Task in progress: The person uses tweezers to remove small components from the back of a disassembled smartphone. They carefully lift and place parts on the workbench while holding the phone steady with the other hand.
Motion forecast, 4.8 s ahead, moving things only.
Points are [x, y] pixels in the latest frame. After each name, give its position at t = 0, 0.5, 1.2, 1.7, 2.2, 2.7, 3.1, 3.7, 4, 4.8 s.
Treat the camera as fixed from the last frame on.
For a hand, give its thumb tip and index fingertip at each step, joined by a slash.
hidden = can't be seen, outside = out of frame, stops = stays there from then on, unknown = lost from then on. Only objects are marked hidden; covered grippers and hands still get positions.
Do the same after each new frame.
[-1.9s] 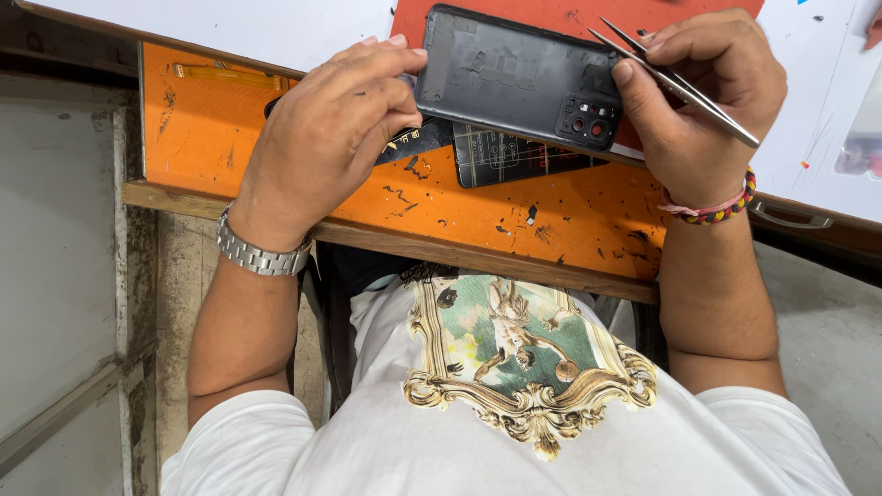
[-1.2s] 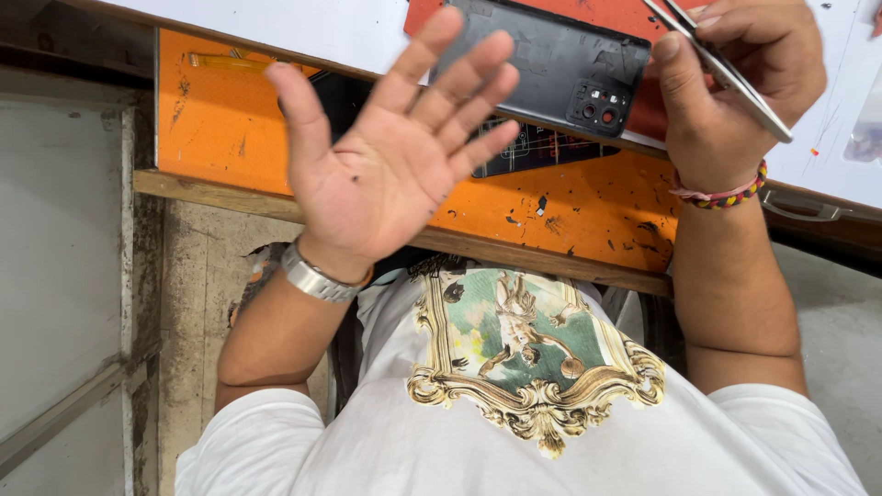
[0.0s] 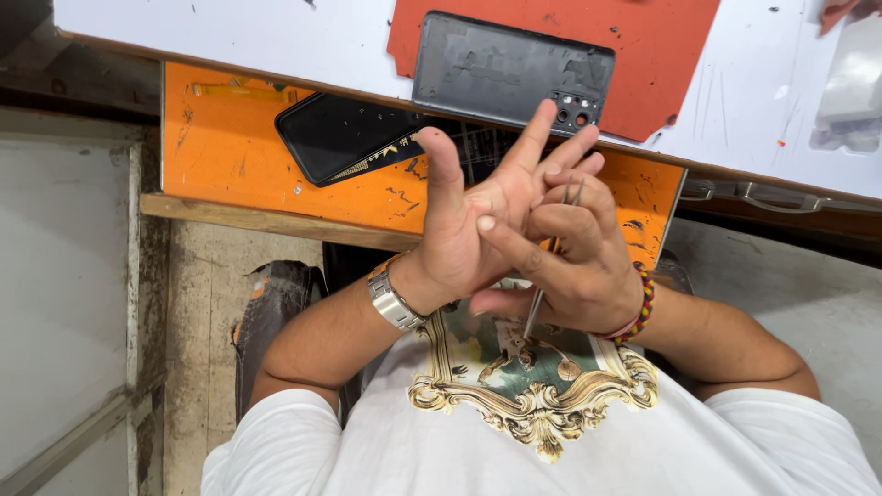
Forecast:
metal tweezers: [551, 262] [537, 266] [543, 270] [541, 253] [664, 225] [731, 172] [692, 168] [685, 169] [685, 167] [680, 174]
left hand: [407, 140]/[557, 106] [362, 132]/[507, 60] [369, 136]/[509, 64] [395, 128]/[520, 69] [548, 186]/[557, 119] [548, 162]/[554, 104] [537, 157]/[572, 108] stops
right hand: [479, 313]/[485, 229] [460, 323]/[468, 234] [468, 327]/[475, 241] [469, 313]/[477, 221] [582, 214]/[610, 207] [734, 142]/[676, 138] [622, 148]/[649, 154] [618, 145]/[645, 159] stops

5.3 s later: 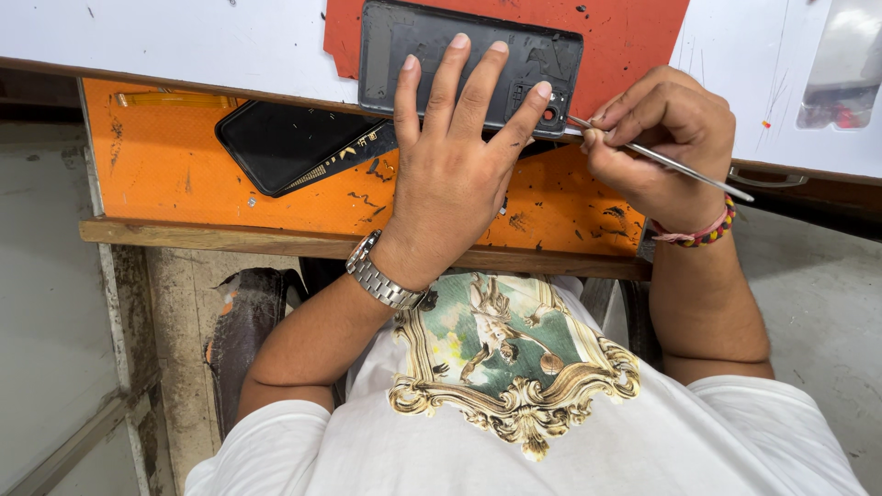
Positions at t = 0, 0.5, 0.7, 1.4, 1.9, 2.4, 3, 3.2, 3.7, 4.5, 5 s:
metal tweezers: [660, 157] [669, 143] [669, 142] [669, 141] [670, 141] [674, 145] [667, 147] [667, 148] [669, 149] [672, 146] [662, 131]
left hand: [513, 139]/[547, 88] [512, 137]/[546, 89] [513, 138]/[545, 88] [511, 138]/[546, 88] [512, 138]/[547, 88] [514, 137]/[546, 89] [512, 139]/[546, 89] [514, 139]/[545, 89] [515, 138]/[546, 87] [535, 162]/[552, 149] [540, 145]/[541, 93]
right hand: [592, 128]/[621, 145] [594, 122]/[625, 134] [594, 121]/[625, 134] [595, 124]/[625, 135] [595, 122]/[626, 135] [603, 129]/[633, 135] [592, 126]/[625, 141] [593, 118]/[628, 138] [599, 125]/[633, 141] [607, 151]/[640, 143] [595, 104]/[622, 117]

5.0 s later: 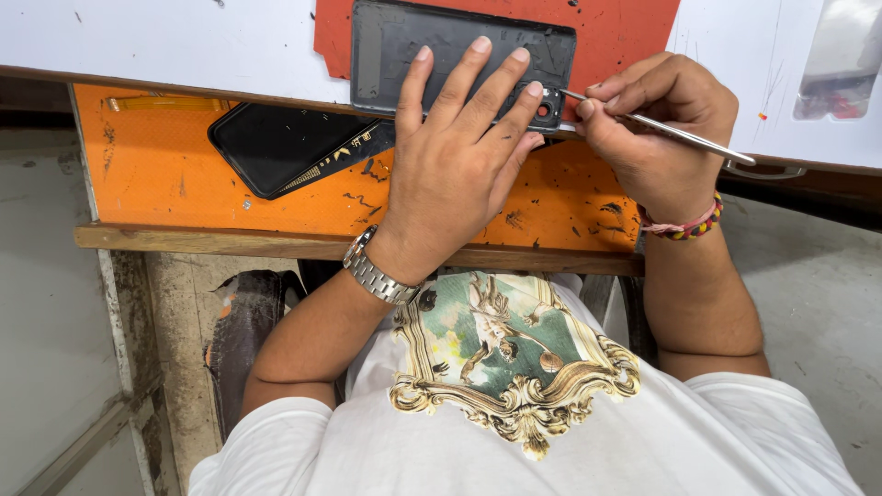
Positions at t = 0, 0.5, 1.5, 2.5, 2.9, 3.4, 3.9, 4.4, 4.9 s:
metal tweezers: [657, 125] [658, 129] [660, 130] [672, 130] [663, 131] [682, 115] [672, 120] [657, 133] [659, 57]
left hand: [536, 141]/[536, 89] [539, 140]/[538, 91] [539, 141]/[541, 91] [538, 141]/[540, 92] [538, 141]/[540, 91] [539, 138]/[540, 91] [538, 139]/[538, 90] [545, 153]/[540, 139] [539, 145]/[523, 74]
right hand: [590, 99]/[617, 112] [589, 103]/[621, 115] [593, 99]/[622, 114] [598, 102]/[627, 116] [595, 107]/[624, 112] [603, 98]/[633, 113] [600, 105]/[631, 113] [601, 140]/[630, 123] [615, 54]/[640, 40]

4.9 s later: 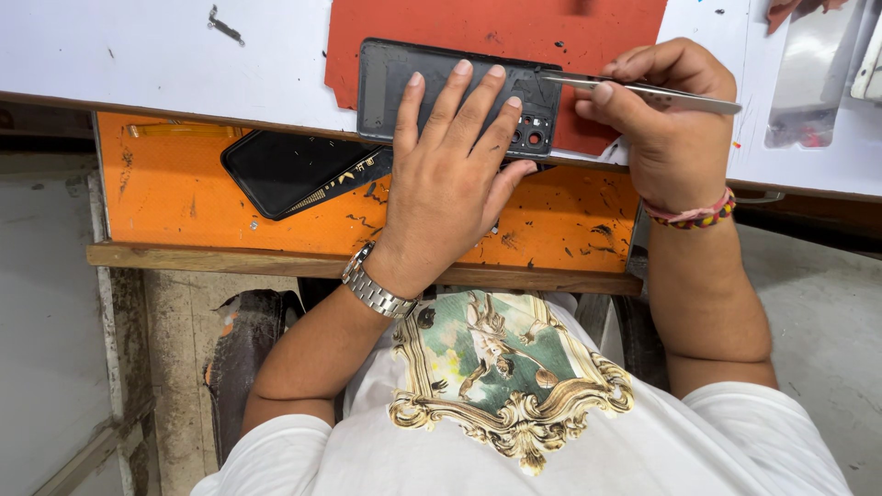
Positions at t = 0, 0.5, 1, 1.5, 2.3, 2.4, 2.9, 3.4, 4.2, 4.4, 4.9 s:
metal tweezers: [642, 91] [633, 90] [650, 99] [630, 91] [627, 134] [617, 140] [631, 128] [581, 144] [567, 134] [546, 127] [544, 106]
left hand: [533, 170]/[516, 106] [528, 166]/[519, 107] [529, 165]/[517, 107] [530, 163]/[519, 103] [527, 159]/[531, 107] [520, 157]/[530, 125] [518, 161]/[519, 147] [524, 164]/[529, 143] [509, 165]/[517, 146] [504, 161]/[511, 140] [503, 160]/[507, 140]
right hand: [601, 88]/[624, 76] [592, 78]/[615, 76] [608, 92]/[634, 93] [591, 81]/[617, 85] [591, 143]/[620, 130] [583, 150]/[612, 136] [595, 128]/[621, 122] [550, 136]/[575, 136] [541, 125]/[532, 90] [525, 137]/[502, 78] [523, 105]/[508, 81]

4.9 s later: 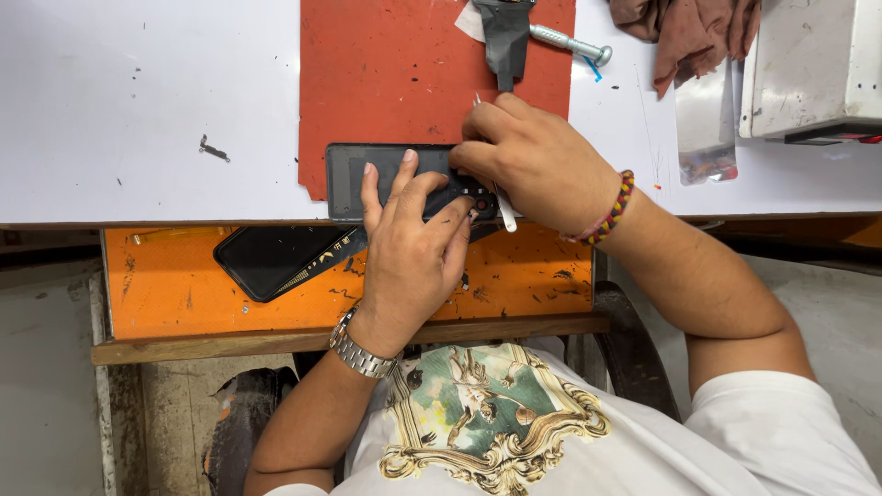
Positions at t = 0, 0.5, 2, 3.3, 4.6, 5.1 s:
metal tweezers: [495, 172] [499, 167] [490, 178] [517, 172] [646, 151] [602, 289]
left hand: [468, 222]/[469, 204] [469, 217]/[469, 200] [468, 220]/[469, 203] [472, 219]/[471, 204] [473, 219]/[474, 202] [515, 265]/[516, 248]
right hand: [477, 174]/[461, 156] [473, 170]/[462, 149] [489, 188]/[473, 168] [499, 172]/[478, 158] [613, 145]/[628, 131] [544, 267]/[547, 238]

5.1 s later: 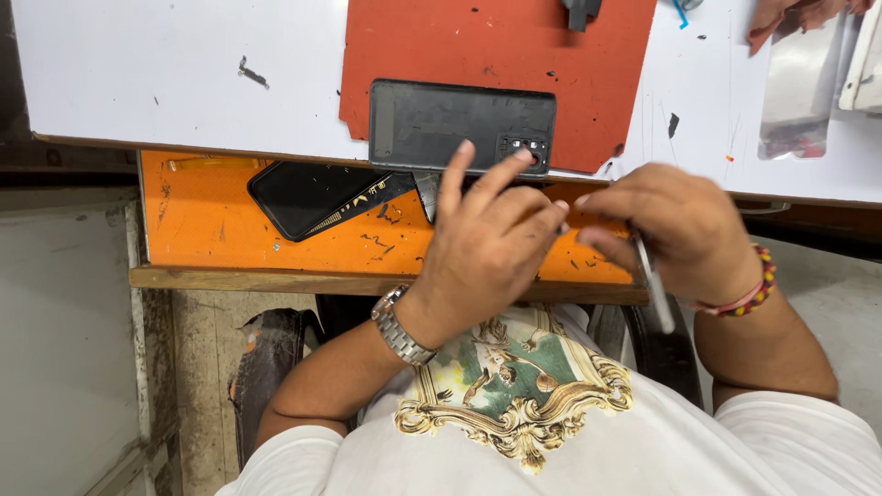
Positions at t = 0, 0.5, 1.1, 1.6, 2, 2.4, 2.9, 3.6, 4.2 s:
metal tweezers: [645, 265] [636, 274] [692, 224] [603, 128] [595, 113] [585, 108] [574, 102] [594, 111] [601, 111]
left hand: [554, 231]/[557, 213] [567, 247]/[561, 241] [545, 223]/[554, 176] [526, 187]/[515, 125] [525, 183]/[518, 127] stops
right hand: [584, 236]/[592, 205] [578, 255]/[582, 239] [666, 196]/[653, 183] [555, 108]/[578, 86] [576, 98]/[558, 83] [567, 98]/[558, 82] [554, 90]/[558, 82] [583, 95]/[561, 83] [577, 89]/[568, 77]

